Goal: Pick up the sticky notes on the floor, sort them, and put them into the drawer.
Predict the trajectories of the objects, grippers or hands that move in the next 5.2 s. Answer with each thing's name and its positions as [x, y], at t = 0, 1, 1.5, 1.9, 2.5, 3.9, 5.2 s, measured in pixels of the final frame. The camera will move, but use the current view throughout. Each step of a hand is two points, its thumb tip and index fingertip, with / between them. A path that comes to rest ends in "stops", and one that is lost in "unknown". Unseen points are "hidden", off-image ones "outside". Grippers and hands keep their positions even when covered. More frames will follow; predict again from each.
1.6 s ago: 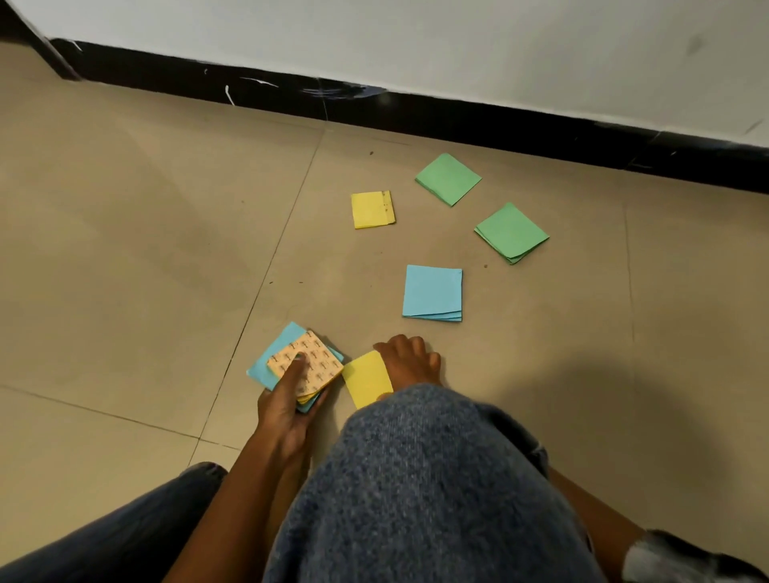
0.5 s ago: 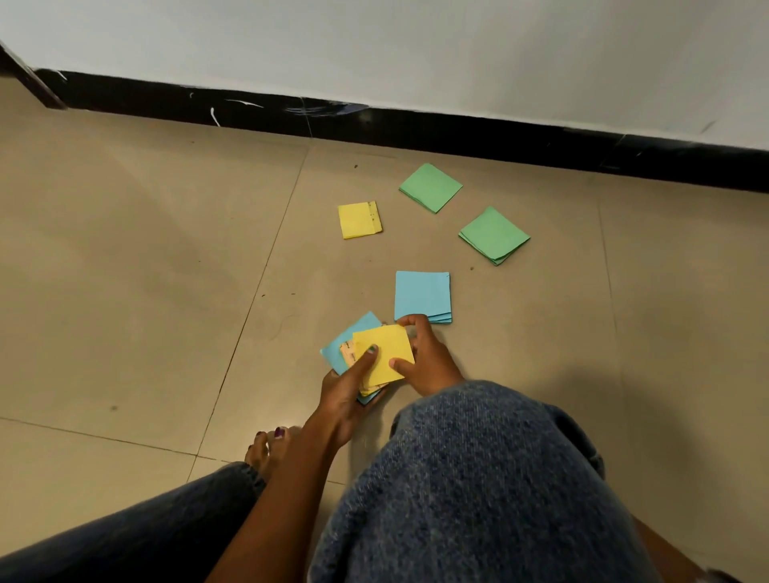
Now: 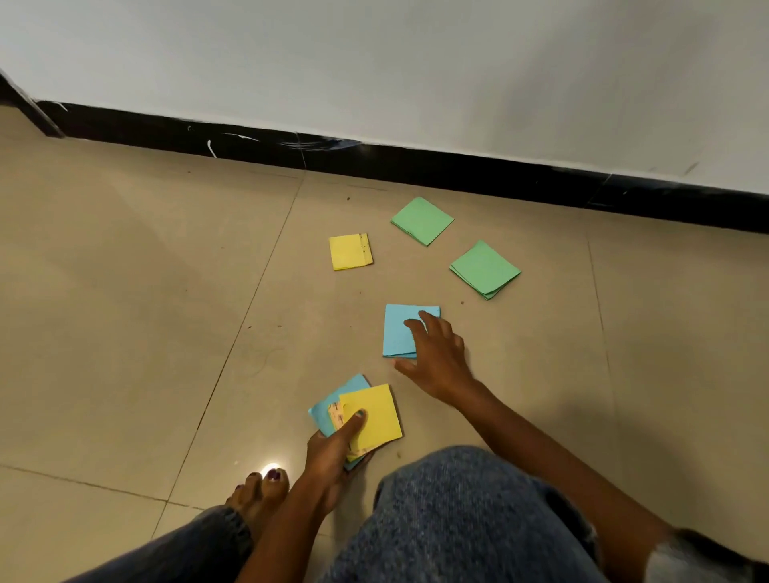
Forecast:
blue sticky note pad: [408, 329] [411, 373] [420, 373] [420, 373] [420, 376] [437, 403] [438, 400]
green sticky note pad: [485, 269] [485, 269] [483, 265] [481, 265] [430, 339] [421, 368] [438, 365]
small yellow note with writing: [351, 251] [351, 251] [351, 251] [351, 251] [351, 251] [342, 249] [415, 369]
blue sticky note pad: [335, 405] [370, 372] [376, 369] [375, 370] [383, 379] [380, 370] [377, 368]
left hand: [367, 417]/[361, 420] [406, 362]/[412, 370] [416, 378]/[407, 375] [417, 378]/[407, 376] [377, 344]/[405, 358] [414, 370]/[409, 375] [412, 368]/[407, 370]
right hand: [393, 356]/[407, 319] [436, 399]/[424, 392] [482, 288]/[489, 278] [500, 282]/[493, 273] [473, 341]/[454, 327] [361, 264]/[369, 261] [435, 285]/[431, 275]

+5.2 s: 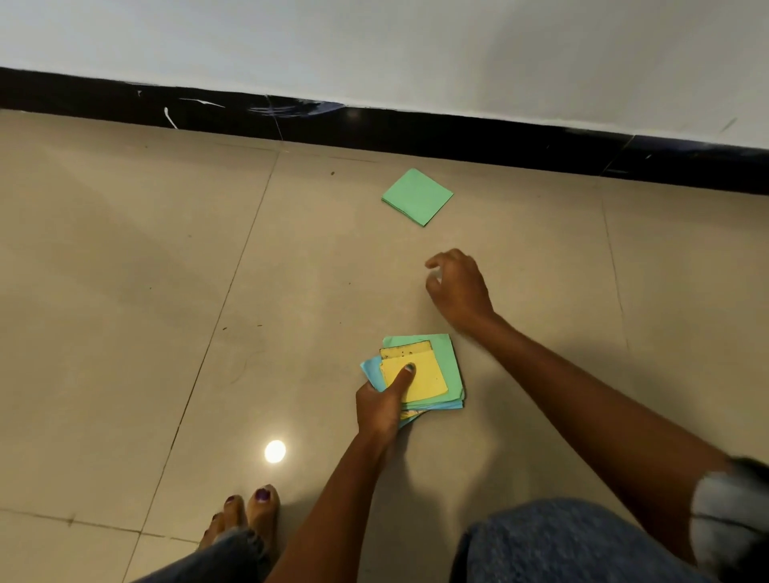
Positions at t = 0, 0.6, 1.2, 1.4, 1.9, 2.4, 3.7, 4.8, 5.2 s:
green sticky note pad: [417, 196] [416, 191] [390, 234] [391, 295] [420, 364] [448, 359] hidden hidden hidden
small yellow note with writing: [415, 371] [409, 368] [413, 369] [414, 371] [388, 367] [410, 357] hidden hidden hidden
blue sticky note pad: [371, 370] [374, 371] [373, 370] [373, 370] [374, 371] [393, 360] hidden hidden hidden
left hand: [411, 369]/[406, 370] [412, 369]/[409, 367] [412, 368]/[406, 366] [413, 366]/[406, 367] [416, 361]/[411, 372] [444, 371]/[433, 367] unknown
right hand: [434, 273]/[429, 261] [429, 216]/[423, 208] [431, 220]/[418, 210] [444, 283]/[426, 270] [461, 399]/[442, 383] [450, 365]/[473, 352] unknown

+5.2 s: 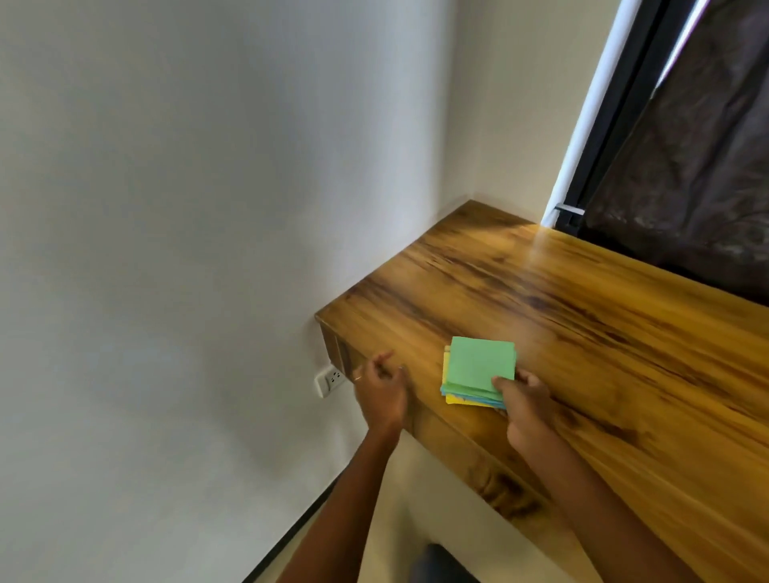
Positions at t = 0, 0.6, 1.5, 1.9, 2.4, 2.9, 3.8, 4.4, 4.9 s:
green sticky note pad: [481, 365] [436, 336] [435, 340] [435, 340] [435, 340] [435, 340] [435, 335] [442, 331] [394, 304]
wooden desk drawer: [471, 469] [448, 457] [496, 518] [455, 563] [447, 576] [437, 561] [417, 521] stops
left hand: [401, 363]/[392, 351] [357, 365]/[382, 377] [324, 413]/[351, 443] [232, 421]/[263, 419] [304, 424]/[314, 409] [349, 416]/[360, 405] [355, 402]/[363, 397] [402, 339]/[414, 332] [392, 310]/[411, 320]
right hand: [495, 378]/[510, 369] [455, 339]/[462, 323] [406, 498]/[423, 474] [306, 484]/[321, 500] [305, 503]/[313, 534] [306, 510]/[310, 529] [422, 354]/[443, 342] [437, 349]/[445, 350] [404, 325]/[411, 323]

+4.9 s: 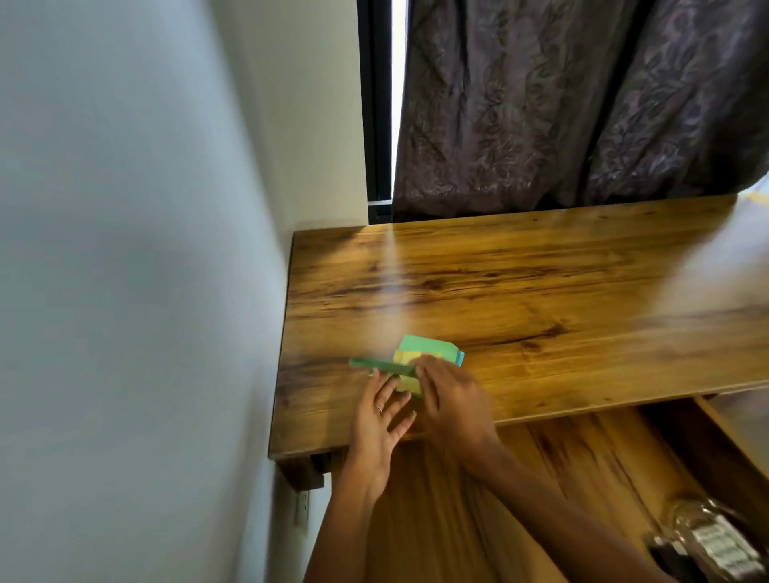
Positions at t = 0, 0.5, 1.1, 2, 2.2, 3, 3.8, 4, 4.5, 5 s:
blue sticky note pad: hidden hidden hidden hidden hidden [411, 372] [424, 362] [424, 363] [384, 355] [352, 399]
green sticky note pad: [430, 349] [430, 349] [430, 349] [430, 349] [421, 364] [412, 332] [354, 408] [355, 408] [355, 409] [352, 443]
green sticky note pad: [383, 365] [346, 402] [350, 405] [353, 409] [354, 411] [354, 411] hidden hidden hidden hidden
small yellow note with writing: [406, 370] [412, 370] [416, 357] [500, 375] stops
left hand: [378, 373]/[394, 369] [353, 405]/[332, 402] [348, 407]/[325, 401] [353, 411]/[333, 404] [353, 411]/[334, 405] [347, 409]/[338, 408] [341, 415]/[337, 411] [342, 414]/[337, 411] [341, 413]/[336, 410] [342, 411]/[342, 407]
right hand: [419, 375]/[411, 370] [399, 390]/[402, 367] [422, 367]/[423, 359] [434, 372]/[434, 348] [418, 389]/[426, 358] [428, 340]/[423, 327] [414, 382]/[426, 355] [417, 389]/[429, 357] [400, 402]/[396, 366] [354, 423]/[347, 416]

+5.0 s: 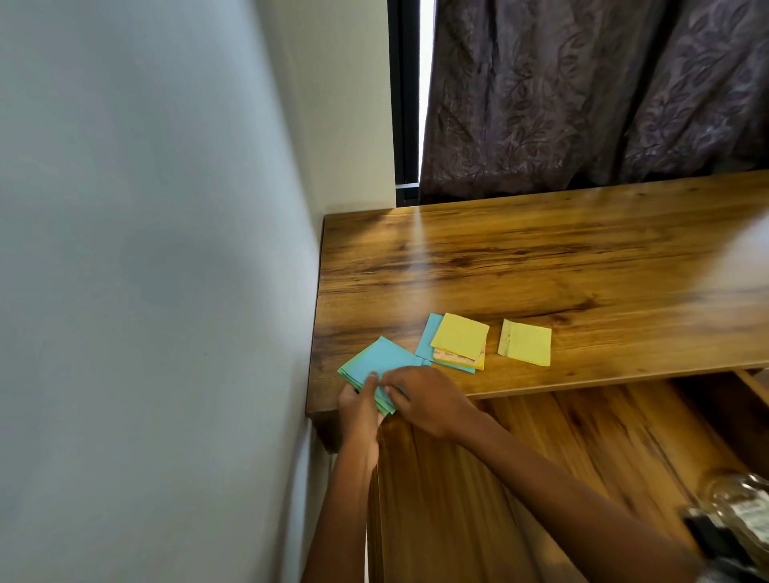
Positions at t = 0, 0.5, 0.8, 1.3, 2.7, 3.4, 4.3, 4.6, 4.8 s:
yellow sticky note pad: [460, 335] [455, 335] [453, 333] [466, 320] [525, 322] stops
green sticky note pad: [382, 404] [386, 406] [385, 407] [385, 407] [387, 407] [382, 339] hidden hidden hidden
blue sticky note pad: [429, 341] [429, 341] [429, 341] [429, 341] [417, 324] [405, 369] [405, 358] stops
orange patterned sticky note pad: [454, 357] [445, 355] [442, 353] hidden [526, 345] stops
left hand: [374, 373]/[373, 371] [377, 375]/[370, 371] [378, 376]/[370, 370] [378, 375]/[369, 372] [375, 374]/[370, 371] [392, 365]/[382, 355] [387, 340]/[380, 329] [394, 354]/[379, 338] [391, 358]/[374, 344]
right hand: [385, 382]/[378, 377] [446, 356]/[459, 328] [447, 355]/[461, 332] [462, 345]/[456, 307] [435, 330]/[437, 328] [412, 348]/[419, 325] [411, 327]/[425, 327] [410, 329]/[418, 329] [419, 349]/[420, 338]

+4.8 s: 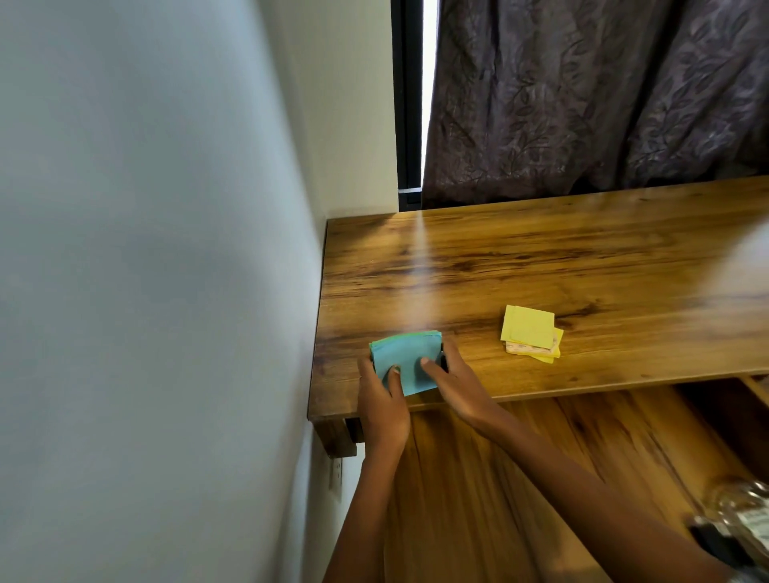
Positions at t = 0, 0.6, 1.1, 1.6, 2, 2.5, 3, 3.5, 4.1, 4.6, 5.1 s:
yellow sticky note pad: [527, 327] [527, 327] [527, 327] [527, 327] [527, 327] [527, 327] [527, 327] [528, 323] [498, 299] [397, 389] [421, 393]
blue sticky note pad: [407, 362] [449, 487] [451, 539] [446, 578] [434, 579] [433, 570] stops
orange patterned sticky note pad: [527, 349] [527, 349] [527, 349] [527, 349] [527, 349] [527, 349] [527, 349] [527, 349] [527, 349] [527, 349] [529, 321]
left hand: [393, 363]/[376, 348] [430, 468]/[414, 438] [440, 502]/[440, 476] [422, 518]/[438, 513] [431, 513]/[446, 511] [451, 488]/[460, 481] [455, 407]/[458, 385] [464, 419]/[432, 370] [455, 392]/[437, 365] [413, 386]/[414, 365] [426, 381]/[433, 374]
right hand: [422, 354]/[423, 343] [465, 482]/[461, 459] [468, 508]/[472, 472] [471, 538]/[459, 516] [453, 543]/[452, 526] [466, 480]/[457, 477] [490, 370]/[479, 364] [487, 348]/[524, 321] [515, 310]/[512, 303] [441, 382]/[435, 379] [538, 340]/[545, 324]

